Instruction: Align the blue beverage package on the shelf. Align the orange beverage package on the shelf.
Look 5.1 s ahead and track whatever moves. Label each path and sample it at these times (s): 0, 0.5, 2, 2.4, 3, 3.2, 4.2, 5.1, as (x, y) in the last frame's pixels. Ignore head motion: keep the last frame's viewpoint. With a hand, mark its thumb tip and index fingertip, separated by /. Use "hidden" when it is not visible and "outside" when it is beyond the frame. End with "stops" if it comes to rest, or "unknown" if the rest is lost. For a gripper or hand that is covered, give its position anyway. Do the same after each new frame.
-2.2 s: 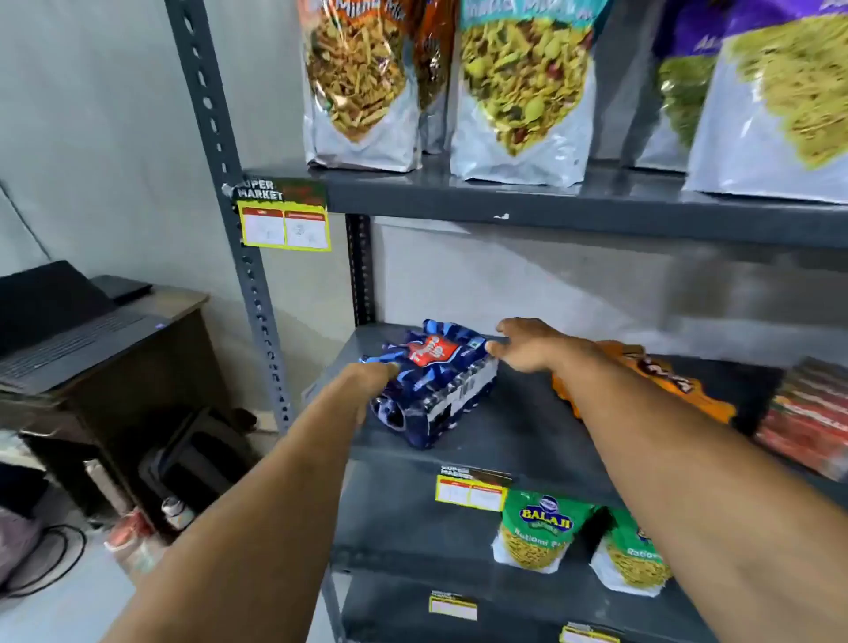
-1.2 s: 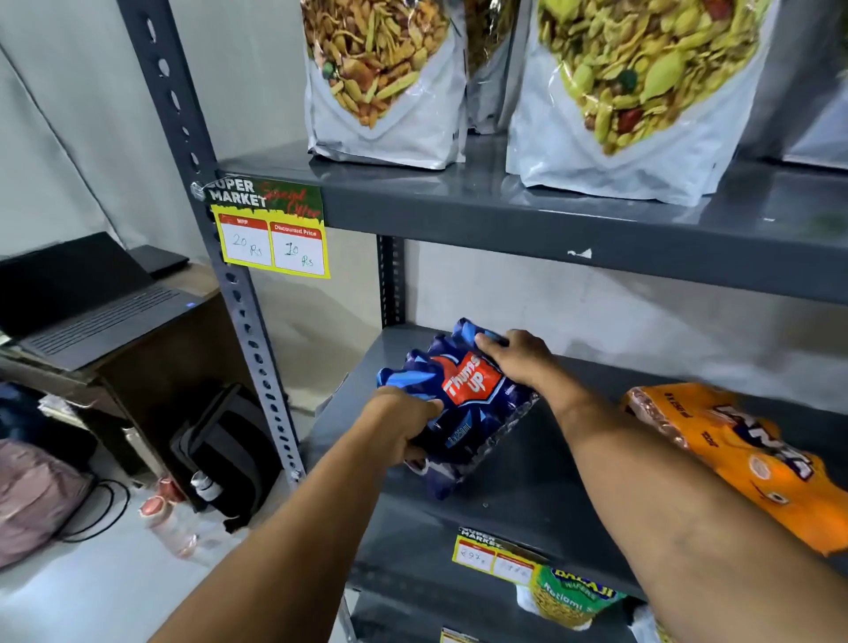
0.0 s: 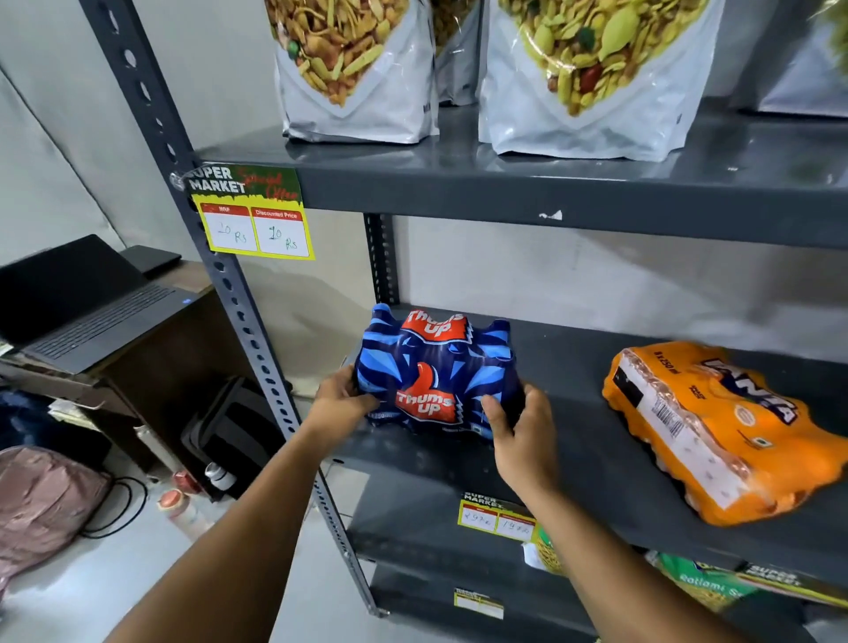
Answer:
blue Thums Up bottle pack: (435, 373) (430, 382) (415, 390) stops
orange Fanta bottle pack: (719, 424) (719, 424) (731, 434) (732, 422) (732, 406) (720, 400) (723, 423) (738, 454)
left hand: (378, 407)/(384, 377) (373, 418)/(372, 392) (691, 318)/(634, 303) unknown
right hand: (485, 398)/(506, 389) (481, 406)/(501, 393) (754, 423)/(827, 407) unknown

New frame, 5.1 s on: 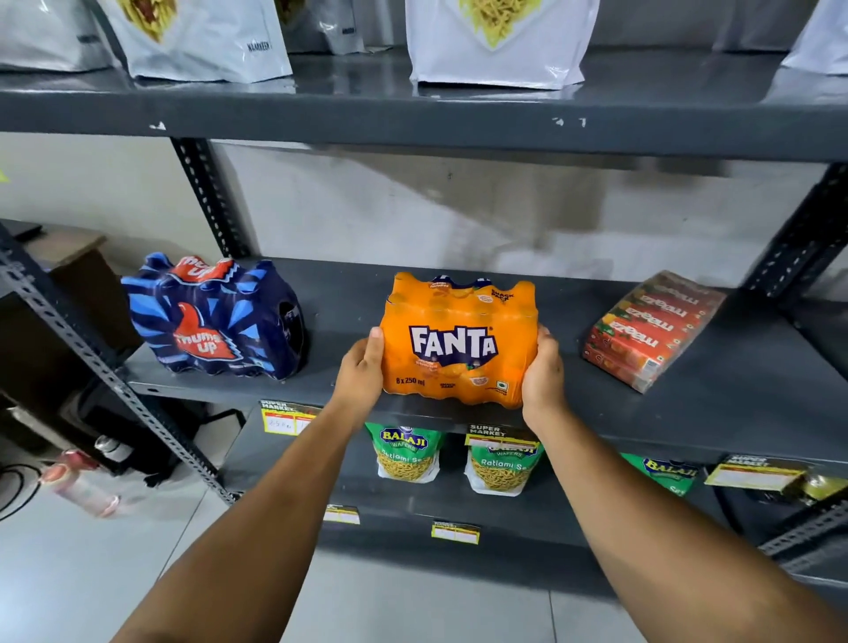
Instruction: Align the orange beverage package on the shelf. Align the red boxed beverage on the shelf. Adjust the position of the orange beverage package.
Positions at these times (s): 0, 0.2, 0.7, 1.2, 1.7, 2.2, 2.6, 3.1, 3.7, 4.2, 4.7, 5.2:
red Maaza juice carton pack: (653, 329) (653, 329) (638, 336) (632, 330) (614, 334) (625, 332) (655, 341) (677, 357) (689, 379) (690, 386) (683, 385) (720, 391)
left hand: (376, 327)/(391, 343) (377, 324)/(391, 342) (520, 247)/(503, 238) (635, 332)/(640, 331) (629, 353)/(640, 346) (697, 376)/(660, 356) (754, 399)/(694, 368) (678, 348)/(696, 365) (677, 359)/(689, 381) (680, 361)/(694, 380) (678, 363)/(681, 372) (352, 325)/(365, 334)
right hand: (540, 330)/(511, 328) (542, 326)/(512, 329) (645, 277)/(663, 276) (698, 269)/(714, 270) (657, 291)/(671, 299) (728, 243)/(687, 273) (745, 271)/(716, 298) (836, 332)/(803, 339) outside/(842, 374) outside outside (553, 302)/(553, 293)

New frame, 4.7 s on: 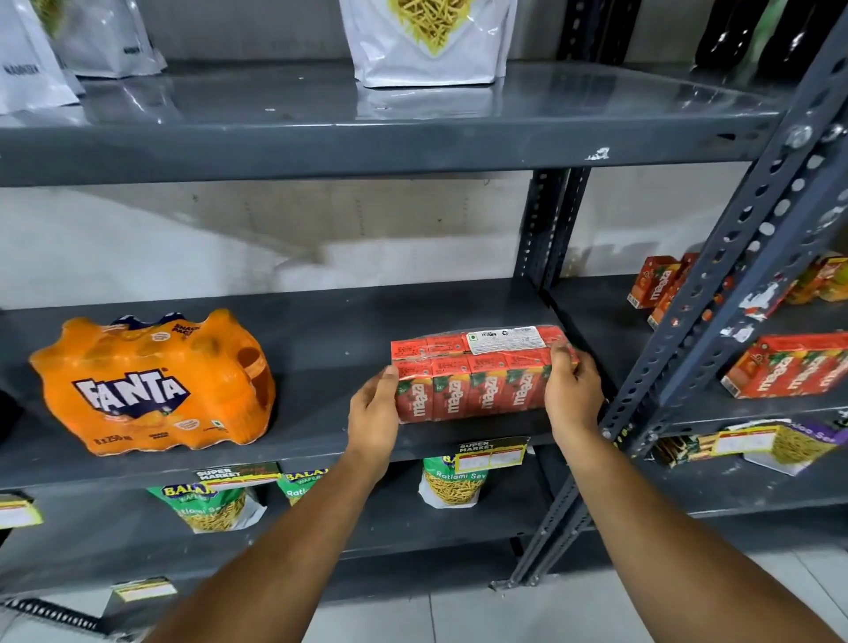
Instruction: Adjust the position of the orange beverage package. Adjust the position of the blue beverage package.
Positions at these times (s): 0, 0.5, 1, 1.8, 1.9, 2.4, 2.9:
blue Thums Up bottle pack: (7, 414) (7, 414) (7, 414) outside outside outside outside
red Maaza juice carton pack: (476, 374) (507, 374) stops
left hand: (392, 368)/(405, 374) outside/(40, 396) (49, 377)/(97, 385) outside outside outside outside
right hand: (557, 347)/(557, 350) (222, 331)/(259, 316) (209, 339)/(243, 341) outside outside outside outside

